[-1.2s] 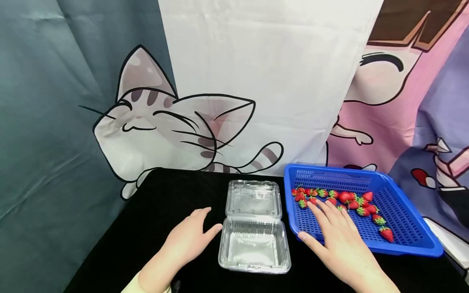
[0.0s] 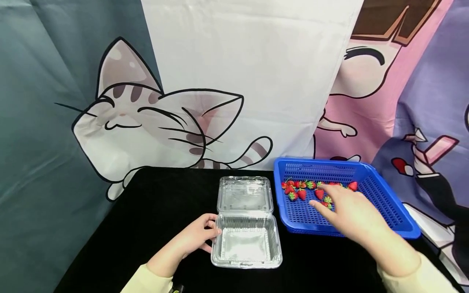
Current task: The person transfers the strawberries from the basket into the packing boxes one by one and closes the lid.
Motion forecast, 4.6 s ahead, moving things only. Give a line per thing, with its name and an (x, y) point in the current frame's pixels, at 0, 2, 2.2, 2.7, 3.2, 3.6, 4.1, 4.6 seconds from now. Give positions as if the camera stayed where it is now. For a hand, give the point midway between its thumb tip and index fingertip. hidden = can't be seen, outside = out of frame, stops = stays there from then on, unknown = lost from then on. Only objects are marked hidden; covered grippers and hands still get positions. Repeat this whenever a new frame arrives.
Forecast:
large round red strawberry: hidden (330, 181) (331, 176) (291, 179) (238, 236) (228, 234) (229, 232) (231, 230)
right hand: (314, 196) (330, 186) (329, 182) (287, 185) (237, 242) (228, 239) (228, 238) (246, 207)

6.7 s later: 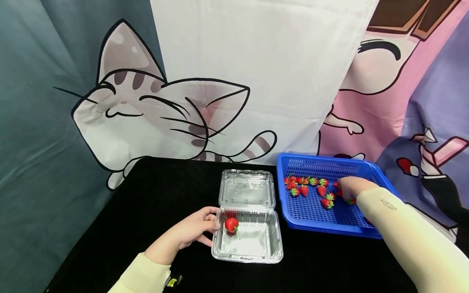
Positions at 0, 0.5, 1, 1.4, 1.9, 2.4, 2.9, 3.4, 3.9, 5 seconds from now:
red strawberry with green leaves: (340, 194) (338, 188) (337, 182) (328, 177) (272, 214) (237, 242) (230, 246) stops

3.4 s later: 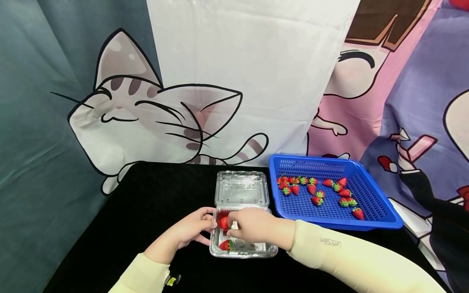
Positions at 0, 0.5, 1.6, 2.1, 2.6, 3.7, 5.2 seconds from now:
red strawberry with green leaves: (283, 185) (283, 185) (283, 185) (282, 184) (282, 178) (261, 201) (230, 236)
right hand: (228, 232) (258, 186) (284, 186) (282, 188) (284, 183) (258, 206) (232, 234)

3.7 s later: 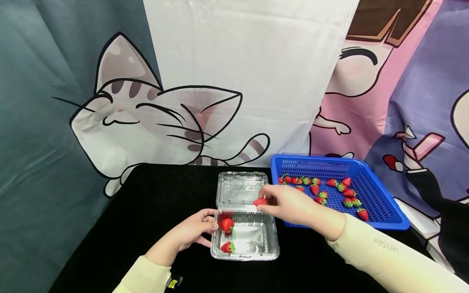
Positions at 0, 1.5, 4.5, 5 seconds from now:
red strawberry with green leaves: (261, 203) (230, 237) stops
red strawberry with broad leafy cap: (323, 195) (323, 195) (327, 186) (317, 174)
right hand: (258, 207) (233, 235) (328, 191) (314, 179)

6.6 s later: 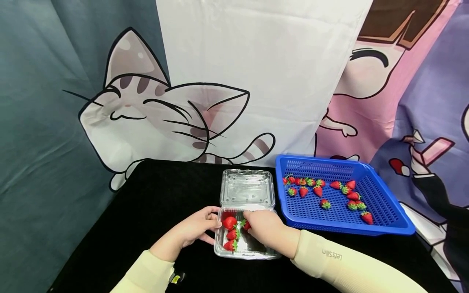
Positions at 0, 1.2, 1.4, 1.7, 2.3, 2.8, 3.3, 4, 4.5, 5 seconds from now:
small red strawberry: (285, 181) (285, 181) (285, 181) (285, 181) (285, 181) (286, 182) (290, 166) (271, 190) (252, 232) (247, 235)
right hand: (249, 229) (286, 170) (291, 166) (289, 174) (284, 185) (286, 185) (292, 171) (270, 194) (253, 236) (250, 240)

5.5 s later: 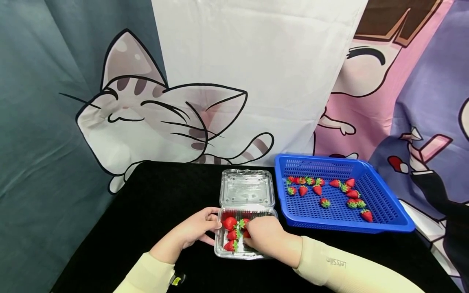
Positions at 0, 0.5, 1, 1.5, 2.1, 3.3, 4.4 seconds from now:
small red strawberry: (300, 181) (300, 181) (300, 181) (300, 181) (300, 181) (307, 170) (267, 218)
right hand: (249, 240) (250, 225) (276, 175) (302, 171) (306, 183) (309, 176) (266, 223)

